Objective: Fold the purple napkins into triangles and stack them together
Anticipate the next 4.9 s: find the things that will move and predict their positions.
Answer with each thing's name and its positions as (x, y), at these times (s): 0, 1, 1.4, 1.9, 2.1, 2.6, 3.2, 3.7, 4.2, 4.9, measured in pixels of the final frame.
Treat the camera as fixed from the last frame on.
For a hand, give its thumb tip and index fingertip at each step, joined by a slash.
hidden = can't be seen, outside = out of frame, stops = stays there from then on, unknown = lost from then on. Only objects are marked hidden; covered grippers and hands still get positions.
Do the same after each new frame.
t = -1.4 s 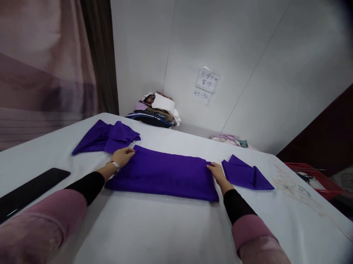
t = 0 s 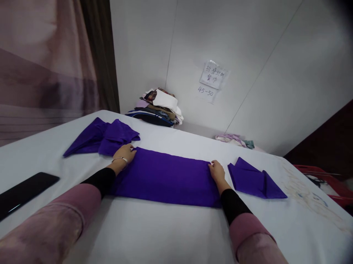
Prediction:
purple cloth napkin: (169, 176) (171, 179) (171, 179) (169, 182) (170, 182) (169, 194) (166, 199) (163, 197) (163, 197) (167, 195)
left hand: (135, 149)/(133, 147) (162, 184)/(161, 172) (148, 190)/(148, 175) (122, 174)/(121, 170) (123, 173)/(121, 172) (112, 191)/(110, 187) (120, 173)/(120, 168) (127, 172)/(125, 165) (150, 180)/(147, 166) (146, 177)/(145, 164)
right hand: (211, 164)/(212, 162) (211, 200)/(217, 187) (178, 213)/(181, 191) (205, 213)/(205, 196) (205, 209)/(200, 199) (213, 222)/(205, 217) (204, 232)/(199, 219) (194, 223)/(189, 209) (156, 195)/(163, 176) (213, 177)/(214, 177)

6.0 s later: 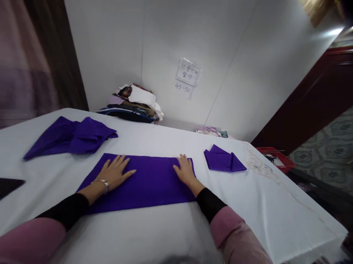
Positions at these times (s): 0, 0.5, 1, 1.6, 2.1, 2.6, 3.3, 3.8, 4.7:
left hand: (135, 172)/(130, 160) (136, 174)/(127, 163) (140, 175)/(134, 163) (148, 178)/(145, 166) (87, 190)/(91, 179) (120, 191)/(117, 177) (145, 167)/(139, 157) (118, 161)/(108, 154) (130, 195)/(130, 178)
right hand: (175, 166)/(177, 159) (161, 179)/(165, 168) (147, 179)/(151, 166) (149, 185)/(156, 169) (189, 186)/(195, 175) (171, 189)/(176, 175) (161, 167)/(166, 158) (182, 164)/(188, 158) (165, 198)/(169, 179)

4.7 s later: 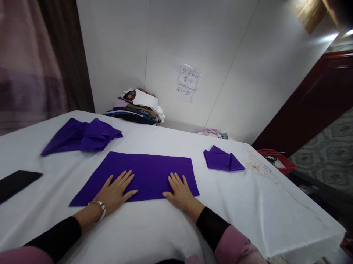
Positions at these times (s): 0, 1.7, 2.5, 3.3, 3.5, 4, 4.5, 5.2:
purple cloth napkin: (147, 176) (152, 179) (152, 181) (152, 181) (152, 181) (154, 179) (156, 130) (150, 180)
left hand: (133, 189)/(133, 174) (114, 150)/(111, 148) (148, 166)/(145, 157) (120, 160)/(115, 154) (113, 157)/(111, 152) (123, 156)/(124, 156) (94, 113)/(98, 111) (79, 207)/(93, 205)
right hand: (166, 192)/(170, 175) (192, 158)/(192, 156) (178, 164)/(182, 158) unknown

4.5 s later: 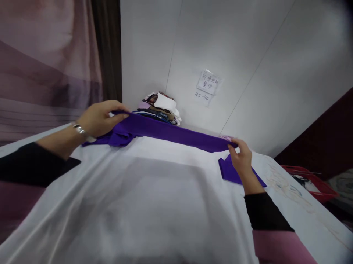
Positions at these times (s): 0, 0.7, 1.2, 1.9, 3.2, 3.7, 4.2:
purple cloth napkin: (178, 134) (164, 181) (164, 180) (191, 179) (191, 183) stops
left hand: (126, 114)/(129, 112) (105, 195)/(114, 195) (110, 186)/(118, 181) (202, 198)/(214, 193) (173, 203)/(183, 199) stops
right hand: (231, 145)/(231, 140) (215, 208)/(206, 203) (170, 215)/(168, 196) (213, 181)/(203, 181) (207, 178)/(211, 167) (208, 177)/(210, 165) (203, 179)/(204, 168)

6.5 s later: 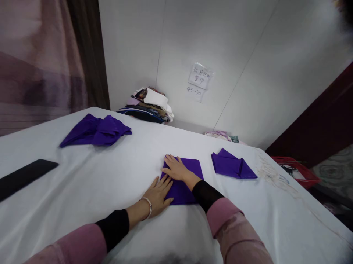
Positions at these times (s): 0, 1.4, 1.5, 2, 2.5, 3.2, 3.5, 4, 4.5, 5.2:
purple cloth napkin: (183, 180) (183, 180) (183, 180) (183, 180) (183, 180) (183, 180) (183, 180) (183, 178) (188, 178) (162, 186)
left hand: (173, 198)/(174, 182) (173, 198)/(175, 182) (173, 198)/(174, 182) (172, 173)/(171, 163) (170, 181)/(173, 170) (172, 223)/(176, 196) unknown
right hand: (162, 170)/(163, 159) (188, 197)/(189, 181) (185, 205)/(186, 187) (185, 206)/(186, 188) (176, 214)/(175, 190) (171, 224)/(172, 196) (199, 214)/(199, 193) (203, 209)/(193, 195) (205, 194)/(199, 183) (193, 173)/(191, 166)

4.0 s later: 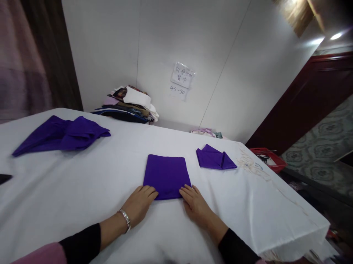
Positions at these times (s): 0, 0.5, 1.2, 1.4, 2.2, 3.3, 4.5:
purple cloth napkin: (167, 175) (171, 174) (146, 187) (148, 185) (148, 185) (147, 183) (149, 187)
left hand: (146, 200)/(159, 196) (149, 170)/(160, 165) (144, 153)/(146, 147) (142, 171)/(146, 165) (142, 186)/(145, 175) (142, 216)/(148, 211) (119, 179)/(117, 177)
right hand: (188, 202)/(178, 191) (189, 188)/(183, 178) (178, 170)/(176, 164) (180, 170)/(179, 164) (177, 173)/(179, 166) (175, 177)/(175, 169) (177, 173)/(176, 168)

